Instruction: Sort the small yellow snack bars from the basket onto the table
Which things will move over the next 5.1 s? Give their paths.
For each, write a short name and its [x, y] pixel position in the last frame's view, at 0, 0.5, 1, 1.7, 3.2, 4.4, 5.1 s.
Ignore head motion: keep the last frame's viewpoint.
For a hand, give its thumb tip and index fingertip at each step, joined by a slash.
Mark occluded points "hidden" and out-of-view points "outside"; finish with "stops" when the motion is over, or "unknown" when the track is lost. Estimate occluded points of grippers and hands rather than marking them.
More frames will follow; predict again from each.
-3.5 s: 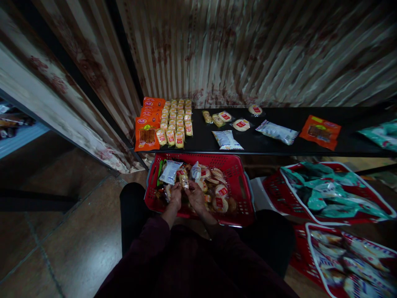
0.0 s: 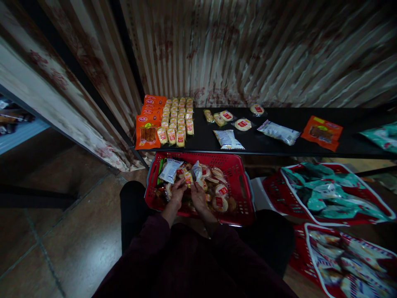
small yellow snack bar with red label: [189, 179] [191, 180] [193, 169] [194, 158] [194, 139] [192, 134] [192, 134]
left hand: [187, 186]/[185, 179] [189, 185]/[187, 178] [191, 177]/[190, 170] [191, 166]/[190, 160] [190, 150]/[193, 142] [191, 148]/[193, 140] [192, 147]/[194, 139]

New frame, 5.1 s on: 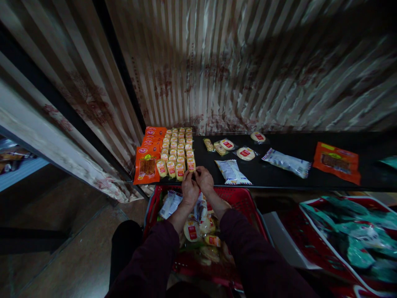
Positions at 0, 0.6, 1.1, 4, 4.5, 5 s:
left hand: [192, 181]/[194, 172] [194, 184]/[195, 171] [186, 177]/[187, 164] [187, 218]/[190, 209] [188, 220]/[190, 211] [187, 225]/[189, 215]
right hand: [196, 172]/[195, 170] [201, 165]/[200, 162] [196, 159]/[195, 156] unknown

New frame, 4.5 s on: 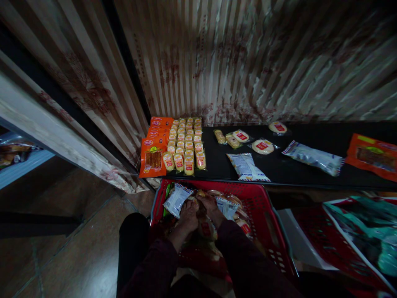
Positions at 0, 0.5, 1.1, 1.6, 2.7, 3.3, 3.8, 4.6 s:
small yellow snack bar with red label: hidden [199, 208] [201, 215] [200, 218] [198, 221] [203, 220] [199, 213] [198, 210]
left hand: [196, 215]/[198, 205] [195, 220]/[196, 209] [199, 225]/[200, 216] [197, 228]/[197, 217] [190, 223]/[191, 212] [198, 227]/[197, 215] [197, 223]/[196, 210] [193, 220]/[194, 211]
right hand: [196, 195]/[198, 195] [199, 214]/[198, 212] [204, 224]/[204, 217] [205, 225]/[204, 215] [206, 228]/[204, 221] [209, 224]/[211, 217] [203, 219]/[201, 208] unknown

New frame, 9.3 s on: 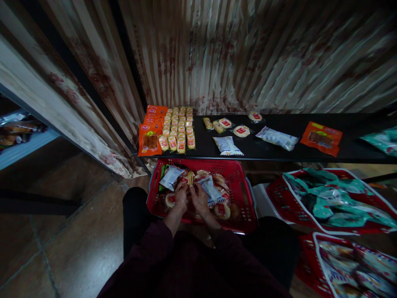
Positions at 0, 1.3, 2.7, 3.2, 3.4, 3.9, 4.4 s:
small yellow snack bar with red label: [190, 179] [192, 175] [195, 155] [195, 149] [195, 146] [193, 145] [192, 144]
left hand: [188, 185]/[187, 182] [189, 184]/[189, 177] [192, 164]/[193, 159] [191, 158]/[191, 151] [191, 156]/[191, 149] [189, 155]/[190, 147] [190, 155]/[191, 145]
right hand: [192, 186]/[191, 182] [193, 183]/[192, 178] [198, 163]/[196, 159] [198, 156]/[197, 152] [198, 154]/[197, 150] stops

